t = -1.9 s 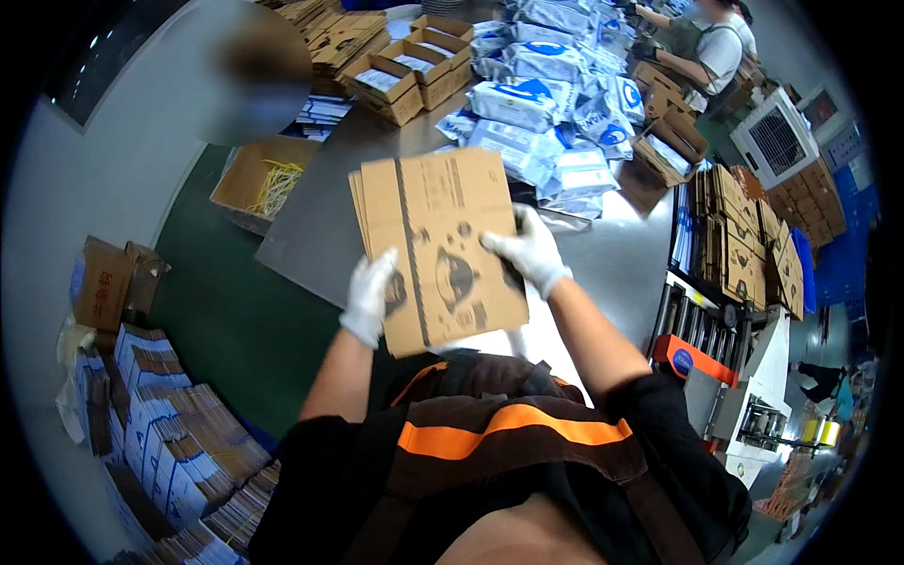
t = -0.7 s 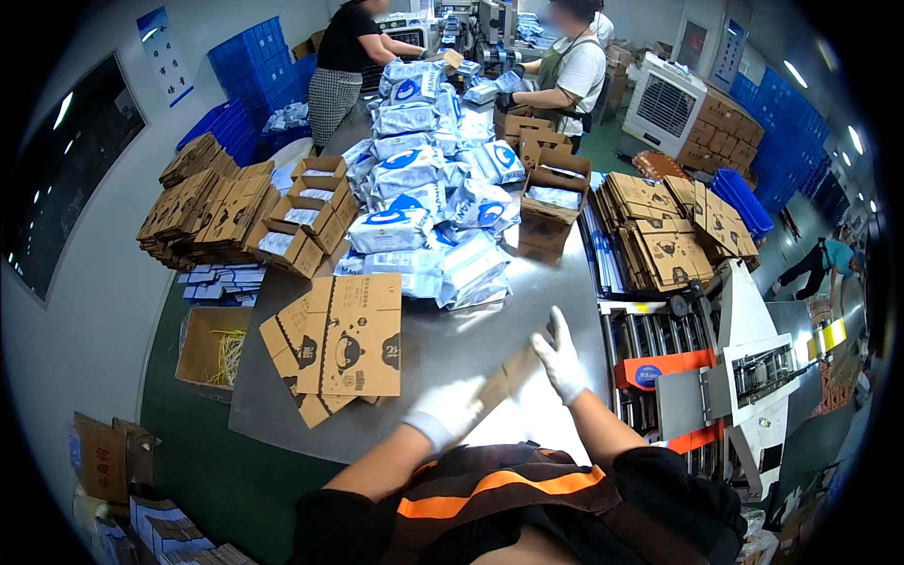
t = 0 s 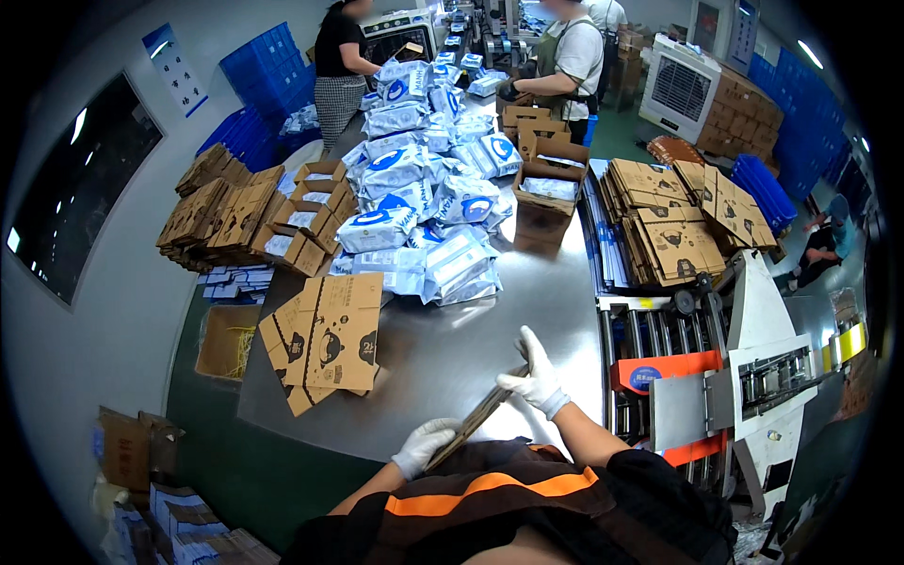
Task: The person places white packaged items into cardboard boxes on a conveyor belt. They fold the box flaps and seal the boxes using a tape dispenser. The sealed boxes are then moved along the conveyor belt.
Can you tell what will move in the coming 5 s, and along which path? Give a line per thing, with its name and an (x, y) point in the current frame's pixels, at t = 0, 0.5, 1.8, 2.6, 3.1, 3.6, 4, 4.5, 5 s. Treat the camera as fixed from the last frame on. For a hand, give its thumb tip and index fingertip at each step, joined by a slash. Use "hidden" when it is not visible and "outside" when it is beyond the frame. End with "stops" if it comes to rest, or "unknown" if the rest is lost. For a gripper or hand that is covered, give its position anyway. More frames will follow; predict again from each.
brown printed cardboard box: (477, 415) (470, 419) (459, 380) (483, 395) (493, 392) (425, 366) (380, 358) stops
brown printed cardboard box: (336, 333) (336, 333) (336, 333) (336, 333) (336, 333) (332, 313) (505, 384) (527, 402) (516, 406)
white and blue wipes pack: (459, 264) (459, 264) (459, 264) (468, 321) (473, 391) (419, 365) (380, 359) stops
left hand: (455, 433)/(460, 421) (441, 439)/(444, 425) (421, 359)/(422, 352) (438, 358)/(438, 355) (458, 365)/(456, 362) (355, 372)/(368, 365) (459, 432)/(454, 411) (481, 387)/(487, 382) (513, 383)/(491, 358)
right hand: (498, 378)/(525, 328) (489, 386)/(518, 333) (459, 419)/(464, 412) (493, 344)/(468, 286) (490, 397)/(485, 374) (420, 403)/(412, 375) (574, 356)/(571, 340) (585, 374)/(592, 358) (558, 405)/(546, 407)

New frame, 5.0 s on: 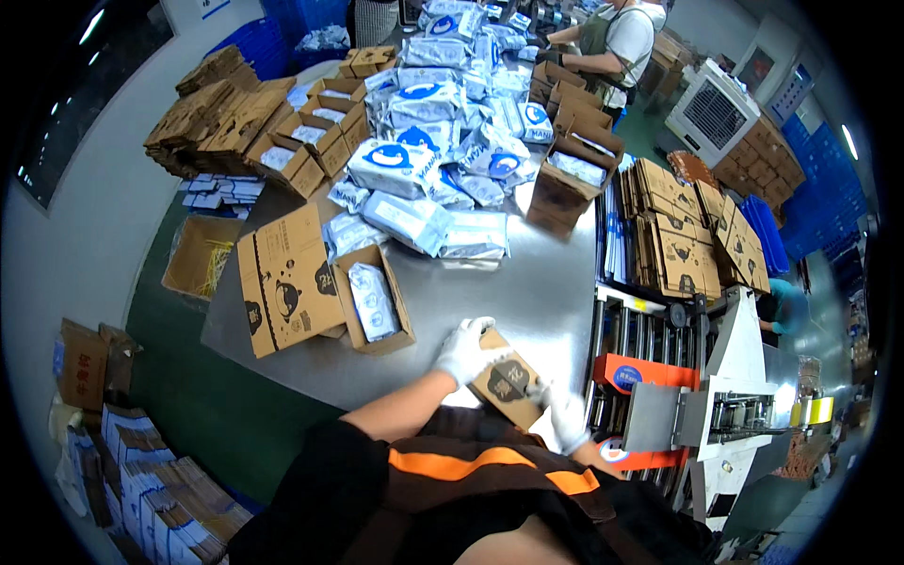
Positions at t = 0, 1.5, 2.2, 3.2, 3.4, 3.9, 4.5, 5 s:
brown printed cardboard box: (508, 379) (483, 353) (495, 367) hidden hidden hidden hidden hidden
brown printed cardboard box: hidden hidden hidden (362, 215) (399, 269) (297, 240) (485, 351) (472, 365)
brown printed cardboard box: hidden hidden hidden hidden hidden (317, 316) (301, 299) (301, 299)
white and blue wipes pack: (475, 236) (553, 324) (498, 369) hidden hidden hidden hidden hidden
left hand: (509, 353)/(489, 322) (460, 309)/(462, 302) (450, 302)/(437, 269) (286, 282)/(283, 249) (322, 284)/(324, 254) (267, 290)/(252, 284) (432, 362)/(439, 342) (452, 351)/(451, 339)
right hand: (547, 386)/(534, 384) (565, 348)/(552, 311) (526, 371)/(537, 366) (469, 275)/(527, 225) (463, 286)/(501, 237) (373, 287)/(386, 277) (548, 285)/(564, 268) (491, 373)/(519, 321)

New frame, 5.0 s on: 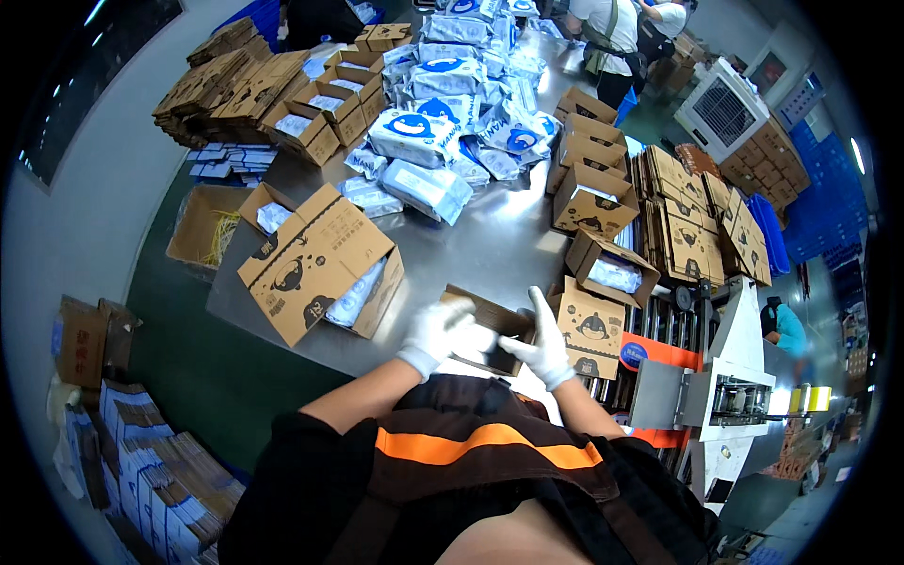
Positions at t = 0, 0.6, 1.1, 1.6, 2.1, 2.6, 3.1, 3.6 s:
brown printed cardboard box: (487, 332) (471, 321) (454, 323) (453, 309) (464, 310) (401, 306) (347, 289) (347, 289)
brown printed cardboard box: (315, 263) (315, 263) (315, 263) (315, 263) (315, 263) (329, 259) (467, 338) (490, 327)
white and blue wipes pack: (414, 137) (414, 137) (414, 137) (439, 157) (457, 305) (399, 311) (345, 293) (345, 293)
left hand: (469, 317)/(467, 305) (428, 268)/(423, 267) (432, 273)/(433, 269) (440, 272)/(438, 267) (454, 266)/(458, 262) (287, 291)/(280, 285) (418, 357)/(417, 341) (456, 321)/(451, 318)
right hand: (505, 341)/(534, 290) (508, 301)/(496, 302) (420, 279)/(414, 262) (442, 167)/(442, 138) (474, 328)/(475, 311) (407, 336)/(417, 347) (534, 280)/(531, 269) (498, 333)/(537, 286)

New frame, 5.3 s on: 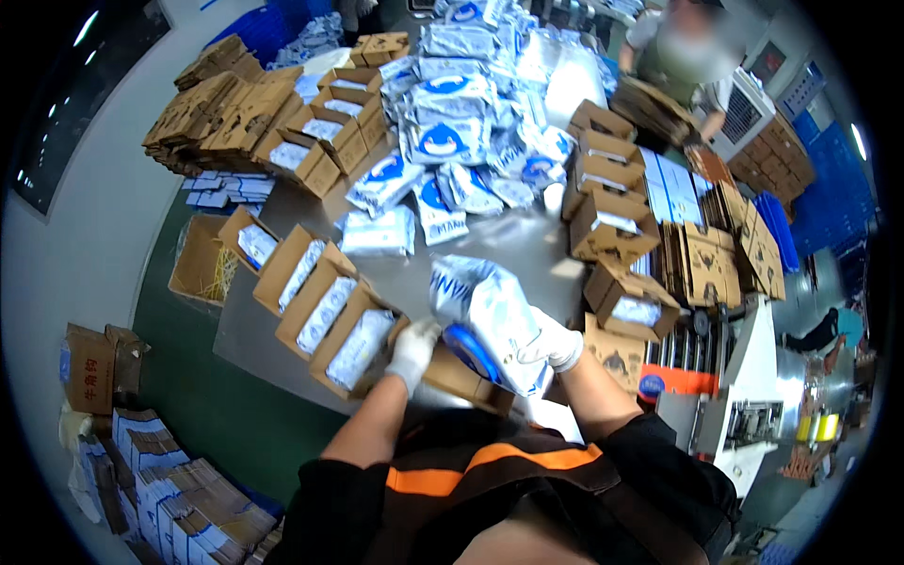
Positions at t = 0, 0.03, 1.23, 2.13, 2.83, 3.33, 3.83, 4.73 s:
brown printed cardboard box: (459, 376) (463, 380) (418, 363) stops
brown printed cardboard box: (614, 356) (614, 356) (597, 371) (563, 395) (612, 420) hidden hidden hidden
brown printed cardboard box: (631, 304) (631, 304) (631, 304) (631, 304) (631, 304) (621, 322) (588, 385) (631, 419)
white and blue wipes pack: (490, 322) (491, 340) (418, 360) stops
left hand: (436, 324)/(440, 320) (435, 323)/(440, 321) (595, 342)/(592, 325) (536, 407)/(534, 392) (595, 422)/(578, 403) (598, 295)/(585, 287) (538, 393)/(529, 366) (605, 420)/(594, 415)
right hand: (514, 346)/(482, 285) (517, 368)/(480, 303) (608, 403)/(607, 397) (565, 402)/(569, 404) (614, 427)/(624, 411) (639, 340)/(639, 337) (611, 369)/(609, 380) (623, 420)/(630, 408)

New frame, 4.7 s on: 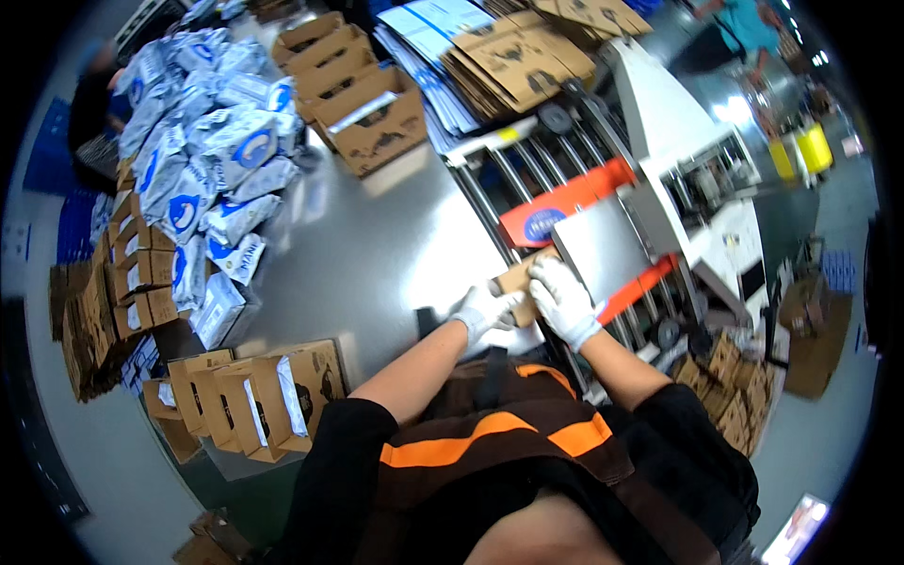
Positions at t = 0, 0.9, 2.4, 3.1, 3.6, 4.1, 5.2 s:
brown printed cardboard box: (370, 120) (370, 120) (486, 354) (458, 328) (540, 290) hidden hidden
brown printed cardboard box: (340, 85) (340, 85) (340, 85) (340, 85) (340, 85) (408, 301) (546, 292)
brown printed cardboard box: (309, 35) (333, 42) (275, 275) stops
left hand: (519, 294)/(510, 293) (413, 241)/(372, 232) (442, 358)/(426, 359) (452, 320)/(428, 305) (512, 312)/(489, 289) (400, 340)/(377, 324) (417, 267)/(394, 239)
right hand: (530, 287)/(529, 269) (327, 60)/(346, 56) (540, 329)/(547, 321) (451, 306)/(450, 276) (538, 295)/(531, 284) (445, 292)/(449, 287) (536, 297)/(534, 280)

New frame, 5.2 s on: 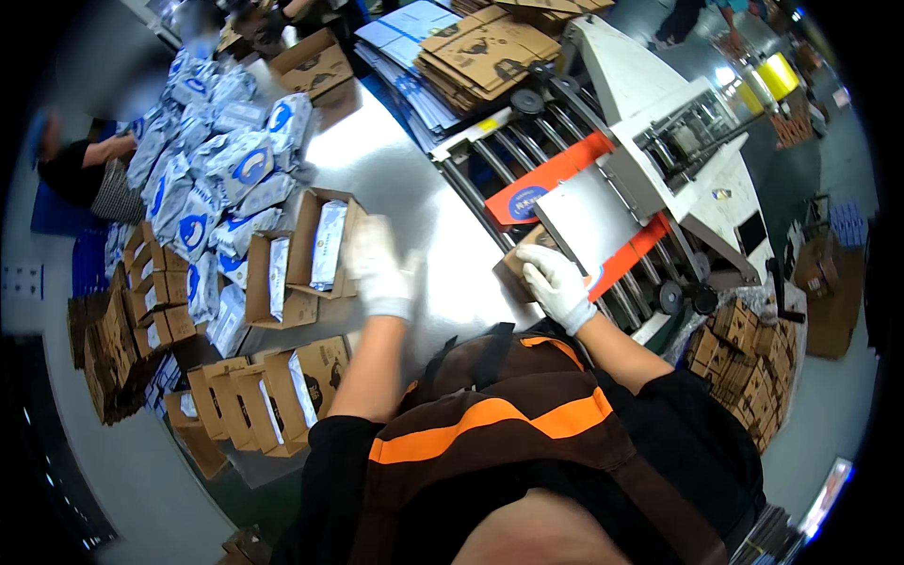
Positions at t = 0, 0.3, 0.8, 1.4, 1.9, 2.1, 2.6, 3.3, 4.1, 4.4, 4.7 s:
brown printed cardboard box: (311, 386) (311, 386) (311, 386) (311, 386) (311, 386) (311, 386) (311, 386) (322, 398) (346, 375) (398, 341) (513, 271)
brown printed cardboard box: (530, 264) (543, 252) hidden hidden hidden hidden hidden hidden hidden hidden hidden
brown printed cardboard box: (328, 243) (387, 264) (379, 288) (522, 267) hidden hidden hidden hidden hidden hidden hidden
brown printed cardboard box: (278, 278) (278, 278) (278, 278) (278, 278) (396, 291) (411, 307) (442, 303) (538, 253) hidden hidden hidden
white and blue wipes pack: (302, 390) (302, 390) (302, 390) (302, 390) (302, 390) (302, 390) (302, 390) (321, 405) (345, 364) hidden hidden
left hand: (407, 260)/(382, 237) (387, 301)/(374, 286) (373, 284)/(347, 277) (455, 280)/(434, 250) (413, 319)/(399, 299) (419, 334)/(389, 314) (430, 311)/(404, 301) (338, 371)/(320, 360) (354, 381)/(328, 376) (389, 358)/(375, 345) (498, 302)/(485, 296)
right hand: (522, 271)/(518, 255) (446, 266)/(448, 232) (374, 268)/(367, 233) (524, 278)/(519, 256) (441, 308)/(439, 270) (437, 337)/(436, 323) (460, 320)/(450, 297) (461, 305)/(452, 295) (348, 374)/(334, 356) (408, 372)/(391, 340) (517, 273)/(510, 263)

